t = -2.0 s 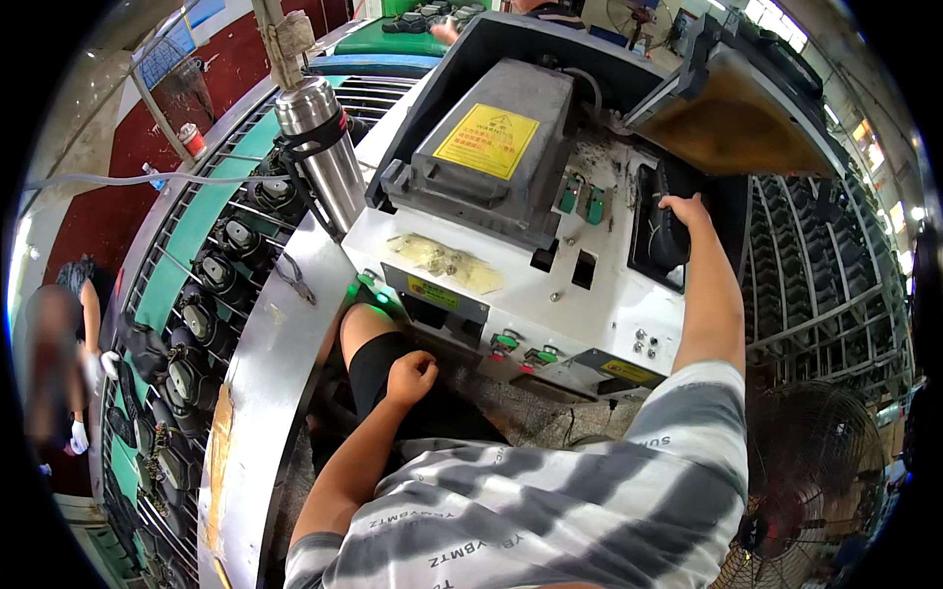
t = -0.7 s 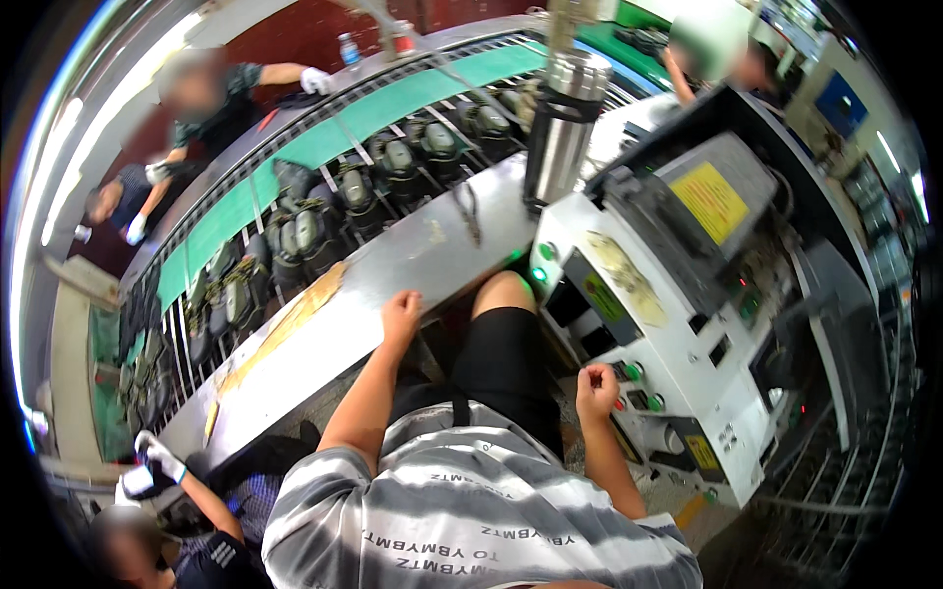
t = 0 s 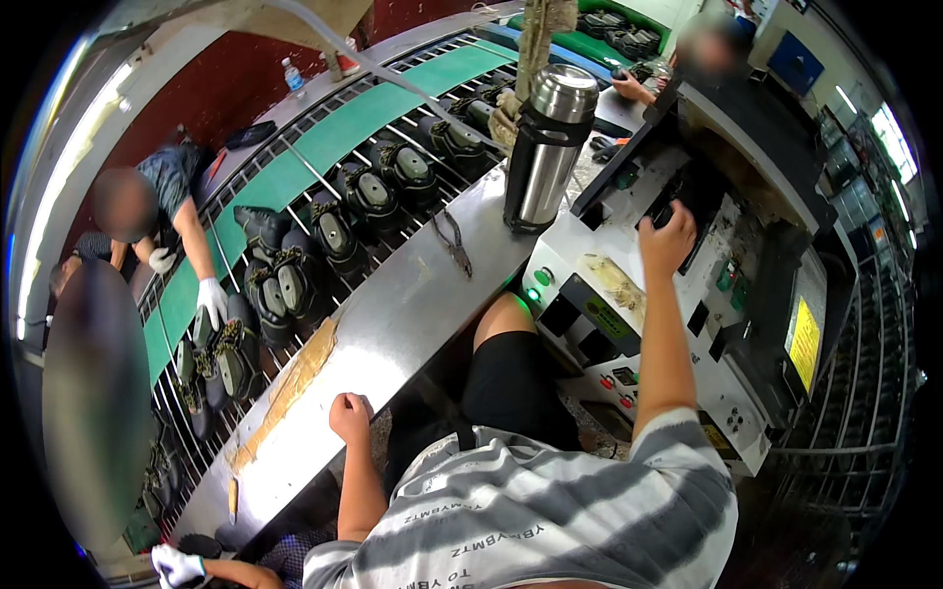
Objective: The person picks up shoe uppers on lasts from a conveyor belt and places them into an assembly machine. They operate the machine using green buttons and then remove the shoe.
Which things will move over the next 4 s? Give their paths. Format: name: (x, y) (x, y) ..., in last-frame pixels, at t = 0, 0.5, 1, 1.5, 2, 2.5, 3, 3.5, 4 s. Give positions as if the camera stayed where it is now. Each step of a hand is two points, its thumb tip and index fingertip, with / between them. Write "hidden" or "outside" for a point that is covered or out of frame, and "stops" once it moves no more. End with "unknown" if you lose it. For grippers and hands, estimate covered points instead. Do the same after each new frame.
black shoe on green last: (684, 199) (708, 177) (705, 222) (523, 260) (300, 438) (236, 350) (243, 326) (246, 326) (250, 331)
black shoe on green last: (262, 225) (262, 225) (262, 225) (262, 225) (262, 225) (262, 225) (271, 221) (250, 191) (569, 321)
left hand: (350, 396)/(352, 399) (352, 396)/(354, 399) (350, 397)/(353, 400) (381, 379)/(411, 336) (292, 468)/(296, 451) (231, 344)/(227, 336) (247, 331)/(232, 329) (247, 324)/(237, 322) (355, 367)/(356, 366)
right hand: (652, 218)/(674, 202) (682, 188)/(730, 204) (662, 234)/(714, 249) (552, 298)/(532, 281) (438, 387)/(425, 366) (388, 300)/(381, 290) (277, 209)/(291, 200) (257, 183)/(272, 161) (595, 364)/(631, 303)

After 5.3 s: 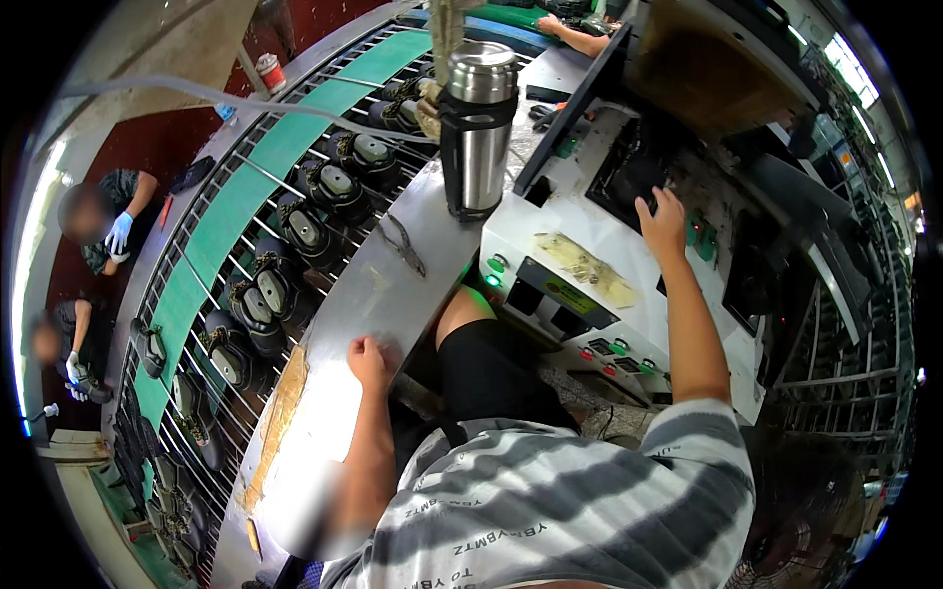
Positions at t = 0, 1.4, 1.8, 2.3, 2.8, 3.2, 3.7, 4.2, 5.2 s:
black shoe on green last: (751, 280) (773, 330) (477, 311) (271, 484) (222, 395) (214, 374) (223, 374) stops
black shoe on green last: hidden hidden hidden (188, 477) (188, 477) (188, 477) (188, 477) (188, 477) (180, 459)
left hand: (371, 338)/(371, 333) (416, 374)/(422, 364) (383, 431)/(397, 362) (290, 528)/(288, 509) (221, 426)/(221, 415) (216, 394)/(210, 396) (245, 383)/(224, 385) (287, 424)/(272, 418) (161, 449)/(170, 450)
right hand: (639, 201)/(656, 189) (743, 320)/(768, 329) (510, 365)/(487, 323) (410, 415)/(400, 397) (464, 393)/(464, 389) (469, 385)/(468, 384) (461, 385)/(460, 384) (461, 383)/(460, 381) (465, 381)/(465, 376)

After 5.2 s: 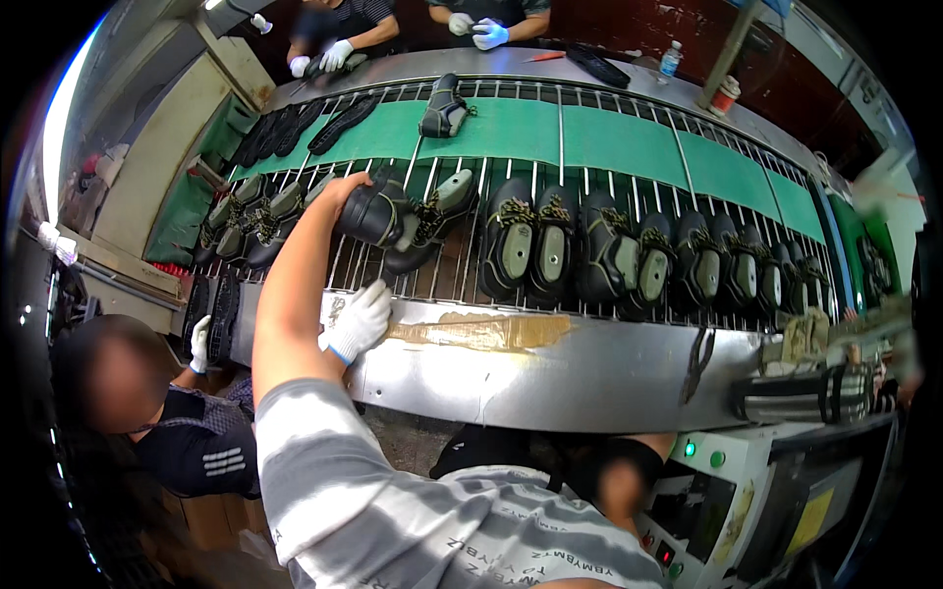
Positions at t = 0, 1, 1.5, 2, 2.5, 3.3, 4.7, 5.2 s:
black shoe on green last: hidden hidden hidden (801, 541) (801, 541) (816, 504) (445, 336) (429, 242)
black shoe on green last: (374, 214) outside outside outside outside stops
left hand: (368, 181)/(369, 189) (619, 515)/(596, 510) (634, 504)/(614, 510) (633, 500)/(615, 507) outside/(615, 588) (521, 377)/(515, 377) (381, 373)/(412, 331) (436, 266)/(413, 239)
right hand: (615, 468)/(618, 464) outside unknown

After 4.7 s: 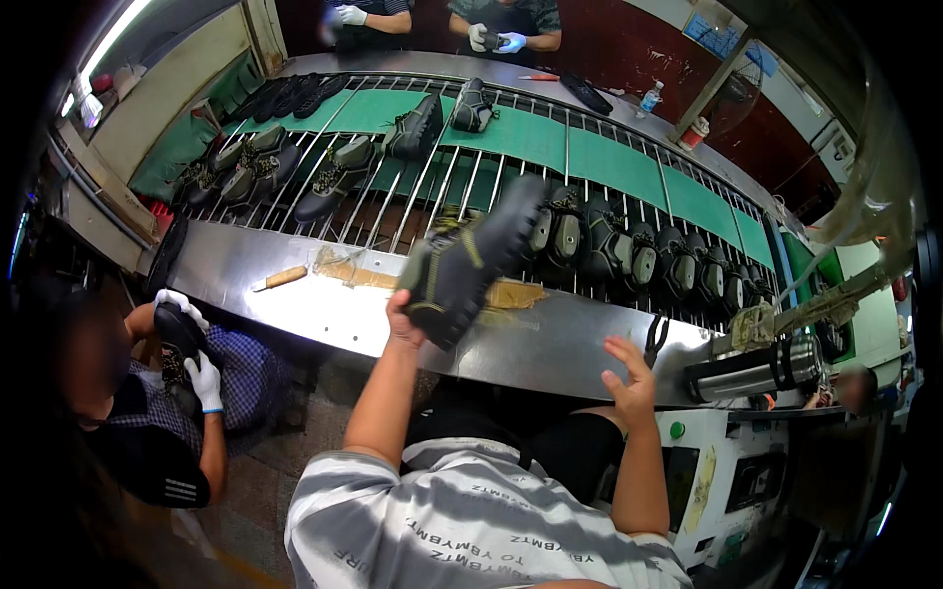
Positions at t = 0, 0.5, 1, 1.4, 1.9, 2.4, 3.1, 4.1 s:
black shoe on green last: (469, 265) (447, 202) (456, 206) stops
black shoe on green last: (415, 128) (415, 128) (415, 128) (419, 123) (412, 132) (535, 306) (765, 495) (766, 479)
left hand: (404, 289)/(434, 261) (450, 223)/(432, 198) (418, 195)/(406, 169) (411, 164)/(426, 142) (364, 128)/(374, 129) (455, 361)/(486, 350) (508, 350)/(508, 351) (596, 390)/(596, 387)
right hand: (604, 374)/(606, 349) (557, 377)/(562, 360) (553, 361)/(556, 346) (553, 366)/(556, 354) (550, 360)/(553, 348) (543, 368)/(538, 283) (776, 493)/(781, 512) (696, 538)/(712, 538)

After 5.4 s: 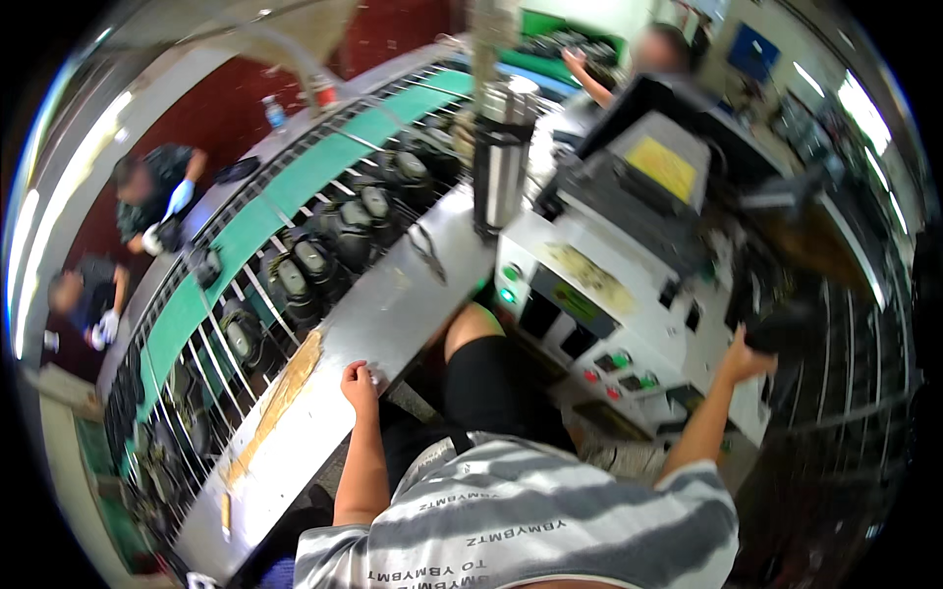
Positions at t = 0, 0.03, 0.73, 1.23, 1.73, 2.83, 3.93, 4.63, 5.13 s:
black shoe on green last: (774, 306) (770, 317) (263, 407) (217, 380) stops
black shoe on green last: hidden hidden hidden (149, 372) (149, 372) (149, 372) (155, 410) (481, 356) (772, 289)
left hand: (360, 370)/(364, 365) (361, 368)/(365, 363) (266, 467)/(270, 421) (239, 395)/(214, 391) (237, 392)/(214, 388) (159, 413)/(147, 421) (166, 475)/(166, 446) (438, 459)/(436, 393) (560, 395)/(564, 394)
right hand: (744, 317)/(774, 338) (743, 322)/(771, 346) (422, 416)/(408, 398) (471, 383)/(471, 383) (361, 367)/(361, 366) (330, 383)/(328, 378) (309, 389)/(308, 384) (494, 439)/(520, 364) (774, 313)/(801, 292)

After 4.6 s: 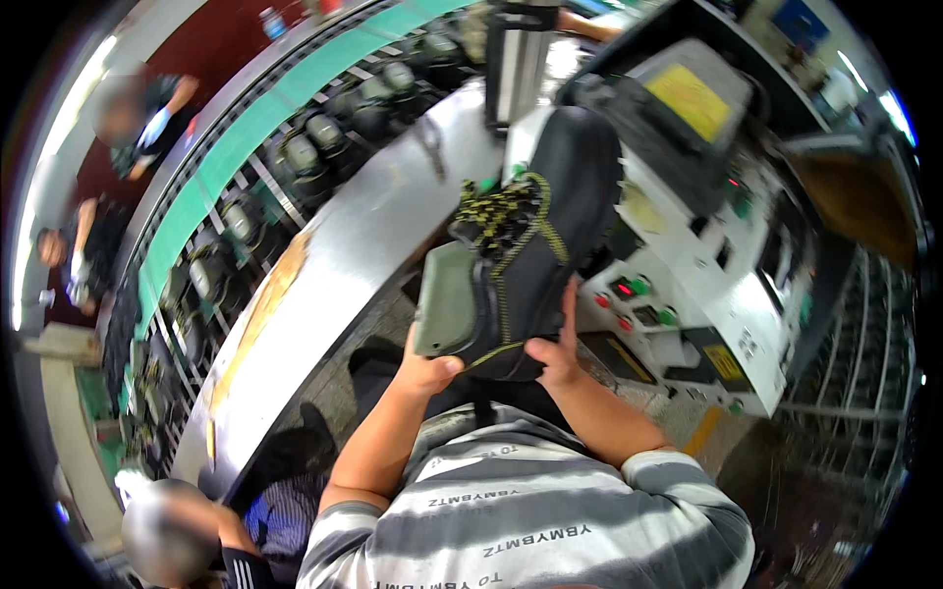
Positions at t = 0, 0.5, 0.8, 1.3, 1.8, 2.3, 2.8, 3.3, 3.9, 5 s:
black shoe on green last: hidden hidden hidden (674, 113) (674, 113) (674, 113) (674, 113) (672, 101) (717, 113) (290, 337)
black shoe on green last: (523, 243) (816, 257) (791, 254) (786, 240) (789, 243) (793, 253) (793, 253) hidden hidden hidden
left hand: (460, 362)/(462, 285) (587, 314)/(591, 315) (575, 306)/(580, 306) (568, 306)/(574, 307) (567, 309)/(570, 308) (618, 349)/(615, 348) (567, 262)/(563, 262) (361, 257)/(359, 264) (369, 253)/(367, 262) (295, 386)/(275, 381)
right hand: (526, 346)/(561, 264) (815, 282)/(841, 271) (795, 241)/(814, 235) (782, 248)/(803, 246) (780, 244)/(800, 239) (736, 408)/(727, 417) (620, 385)/(624, 383) (660, 99)/(702, 93) (683, 117)/(738, 146) (479, 166)/(476, 164)

